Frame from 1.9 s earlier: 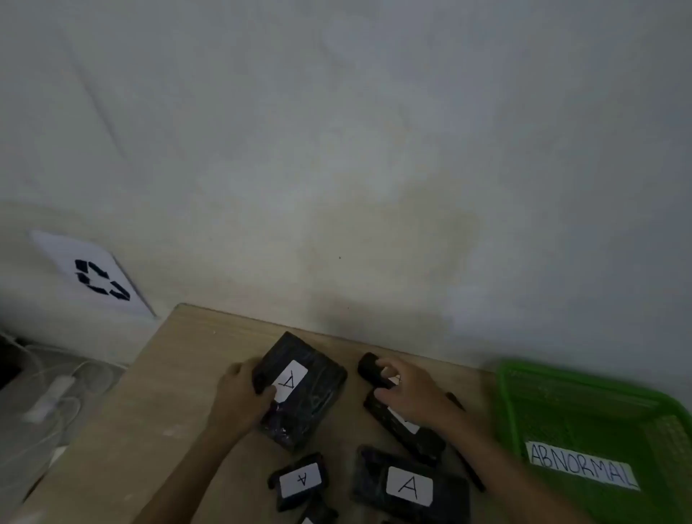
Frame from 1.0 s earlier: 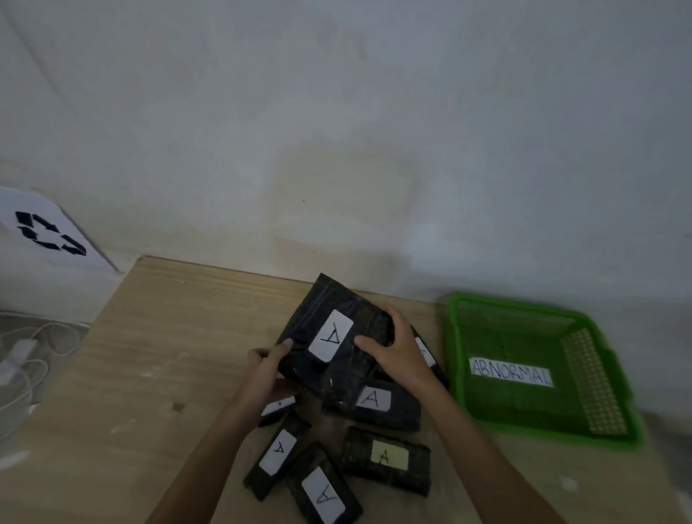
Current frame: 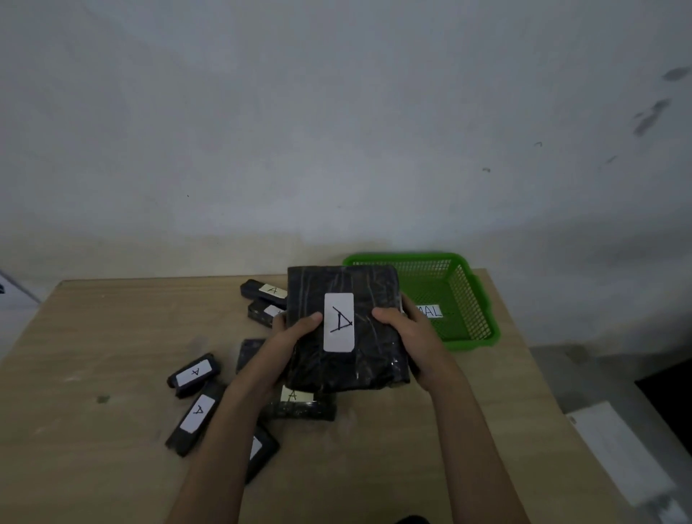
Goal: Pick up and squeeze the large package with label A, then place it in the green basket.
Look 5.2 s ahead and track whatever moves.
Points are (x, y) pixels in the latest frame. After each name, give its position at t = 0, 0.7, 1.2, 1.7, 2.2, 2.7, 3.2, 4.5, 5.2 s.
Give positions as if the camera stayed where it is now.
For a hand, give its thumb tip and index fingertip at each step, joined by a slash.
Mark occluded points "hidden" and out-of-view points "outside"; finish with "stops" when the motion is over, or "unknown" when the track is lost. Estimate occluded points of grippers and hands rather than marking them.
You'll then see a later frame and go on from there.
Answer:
large black package with white A label: (346, 327) (363, 313) (364, 315) (364, 322) (368, 333) (368, 339) (363, 335) (358, 350) (352, 350)
left hand: (325, 311)/(308, 306) (354, 303)/(343, 302) (347, 302)/(343, 319) (368, 332)/(337, 303) (347, 299)/(325, 295) (347, 333)/(324, 309) (355, 341)/(332, 308) (330, 358)/(313, 324) (337, 343)/(307, 314)
right hand: (369, 314)/(376, 291) (378, 302)/(397, 265) (369, 324)/(397, 270) (376, 354)/(398, 272) (388, 328)/(406, 290) (381, 320)/(398, 308) (364, 349)/(381, 317) (377, 341)/(381, 338) (368, 355)/(377, 334)

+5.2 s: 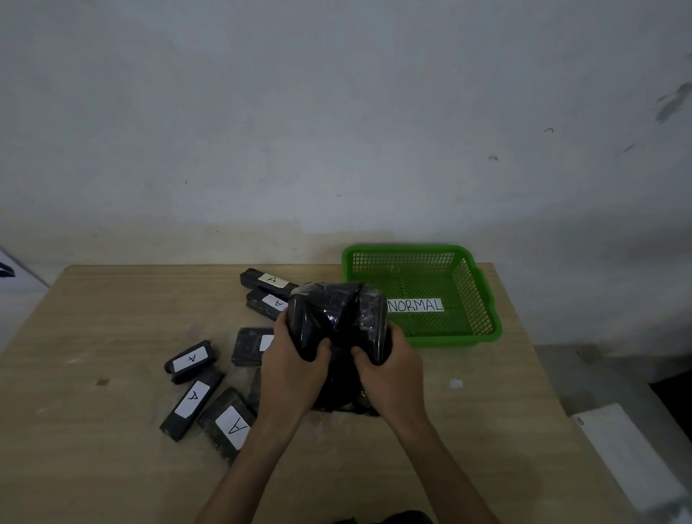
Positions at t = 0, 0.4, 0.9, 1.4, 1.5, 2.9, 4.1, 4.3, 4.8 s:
large black package with white A label: (339, 341) (339, 340) (347, 338) (348, 341) (349, 334) (348, 345) (331, 341) (329, 348) (334, 378)
left hand: (324, 334)/(295, 304) (324, 340)/(312, 330) (308, 333)/(319, 330) (339, 346)/(319, 318) (335, 342)/(320, 318) (316, 362)/(307, 340) (329, 350)/(323, 343) (325, 352)/(309, 334) (316, 371)/(313, 340)
right hand: (356, 347)/(367, 326) (361, 341)/(374, 307) (380, 340)/(377, 295) (354, 341)/(380, 303) (354, 341)/(380, 299) (376, 328)/(387, 317) (345, 359)/(357, 344) (338, 364)/(354, 352) (344, 376)/(367, 323)

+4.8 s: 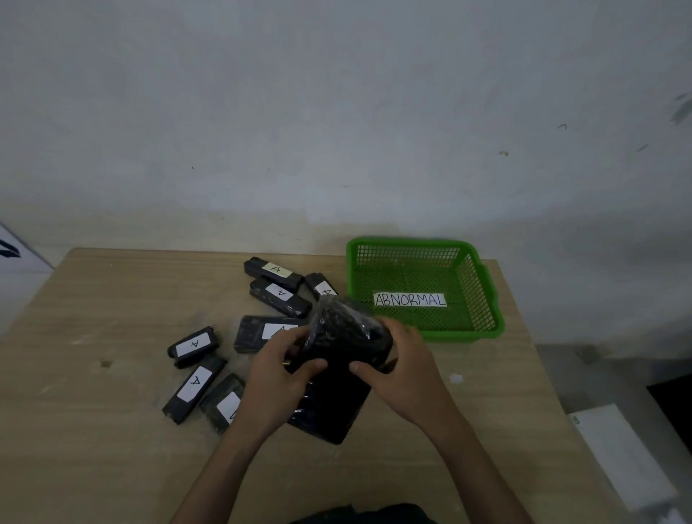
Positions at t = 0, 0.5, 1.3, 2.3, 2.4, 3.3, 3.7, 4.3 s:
large black package with white A label: (337, 366) (343, 361) (342, 328) (331, 329) (331, 330) (337, 393) (332, 366) (337, 343)
left hand: (320, 359)/(318, 328) (337, 362)/(346, 327) (323, 334)/(306, 314) (291, 343)/(282, 314) (286, 340)/(277, 310) (300, 363)/(307, 365) (317, 369)/(295, 355) (317, 348)/(288, 325)
right hand: (348, 365)/(372, 313) (352, 372)/(365, 325) (360, 340)/(386, 309) (366, 330)/(382, 336) (369, 335)/(383, 335) (359, 360)/(370, 369) (343, 378)/(363, 366) (358, 339)/(372, 345)

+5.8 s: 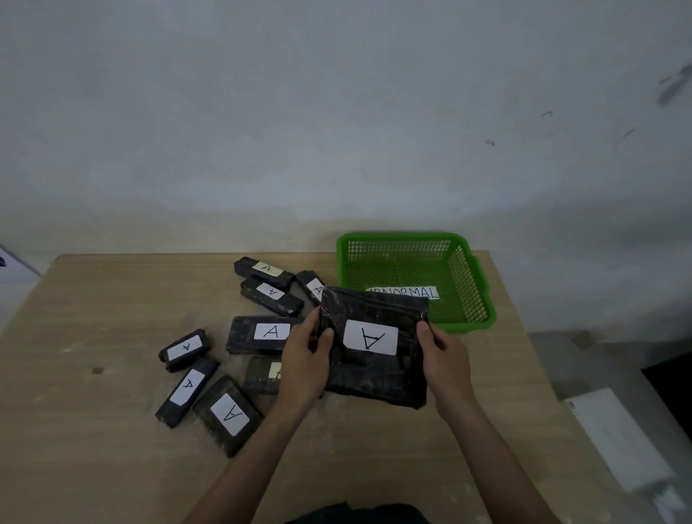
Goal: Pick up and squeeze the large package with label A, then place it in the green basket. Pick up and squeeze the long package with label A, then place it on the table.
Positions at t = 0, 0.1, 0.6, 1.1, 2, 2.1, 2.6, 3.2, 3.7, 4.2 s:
large black package with white A label: (374, 346) (382, 344) (392, 283) (423, 271) (436, 263) (436, 261) (432, 255) (433, 268) stops
long dark package with yellow A label: (270, 375) (270, 375) (270, 375) (270, 375) (270, 375) (270, 375) (270, 375) (270, 375) (287, 378) (303, 356)
left hand: (328, 327)/(323, 302) (338, 324)/(326, 299) (372, 280)/(350, 250) (418, 286)/(398, 260) (433, 276)/(412, 257) (433, 276)/(413, 255) (406, 277)/(395, 260) (267, 362)/(264, 346) (267, 371)/(253, 367) (262, 348)/(260, 351)
right hand: (417, 323)/(403, 332) (426, 318)/(412, 326) (434, 278)/(430, 276) (442, 266)/(440, 264) (491, 282)/(485, 272) (490, 282)/(484, 272) (451, 263)/(457, 249) (301, 342)/(298, 325) (303, 382)/(318, 366) (322, 340)/(334, 315)

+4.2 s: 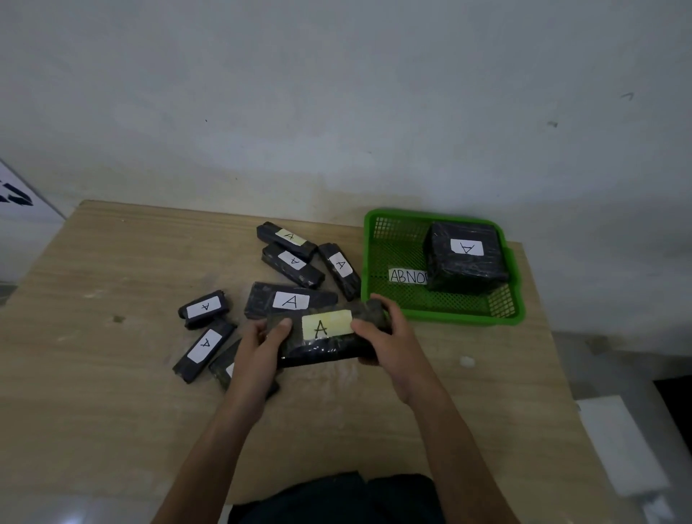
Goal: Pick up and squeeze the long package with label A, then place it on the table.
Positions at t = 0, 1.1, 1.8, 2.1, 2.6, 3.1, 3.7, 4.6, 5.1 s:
long dark package with yellow A label: (328, 333) (342, 332) (350, 329) (355, 326) (347, 328) (343, 328) (349, 333) (340, 341) (342, 329)
left hand: (288, 320)/(285, 322) (327, 314)/(303, 306) (337, 316)/(310, 301) (341, 313)/(313, 300) (329, 319)/(309, 300) (300, 307)/(306, 303) (296, 307)/(304, 304) (332, 337)/(304, 321) (328, 322)/(305, 312)
right hand: (351, 320)/(365, 296) (350, 312)/(387, 297) (365, 316)/(392, 289) (372, 312)/(400, 283) (384, 314)/(393, 289) (398, 302)/(386, 296) (400, 295)/(392, 291) (346, 337)/(371, 326) (349, 323)/(377, 310)

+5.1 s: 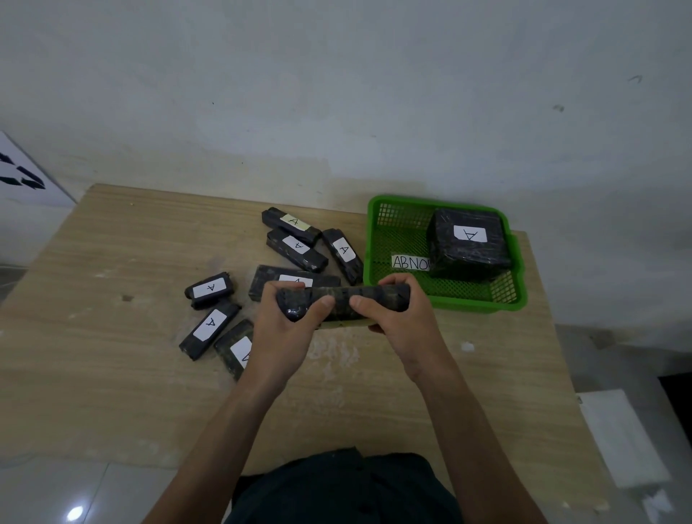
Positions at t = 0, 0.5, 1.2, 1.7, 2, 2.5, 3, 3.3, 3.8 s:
long dark package with yellow A label: (343, 304) (345, 302) (352, 306) (350, 325) (354, 323) (349, 324) (346, 324) (348, 321) (349, 336)
left hand: (329, 295)/(307, 285) (314, 290)/(313, 285) (304, 280)/(308, 268) (326, 320)/(311, 292) (341, 329)/(311, 282) (335, 310)/(311, 294) (312, 303)/(308, 294) (312, 307)/(308, 281) (309, 318)/(313, 301)
right hand: (350, 298)/(377, 286) (381, 286)/(383, 290) (396, 316)/(395, 262) (370, 331)/(381, 301) (363, 330)/(389, 296) (362, 306)/(384, 295) (377, 302)/(382, 290) (388, 299)/(388, 281) (385, 300)/(380, 303)

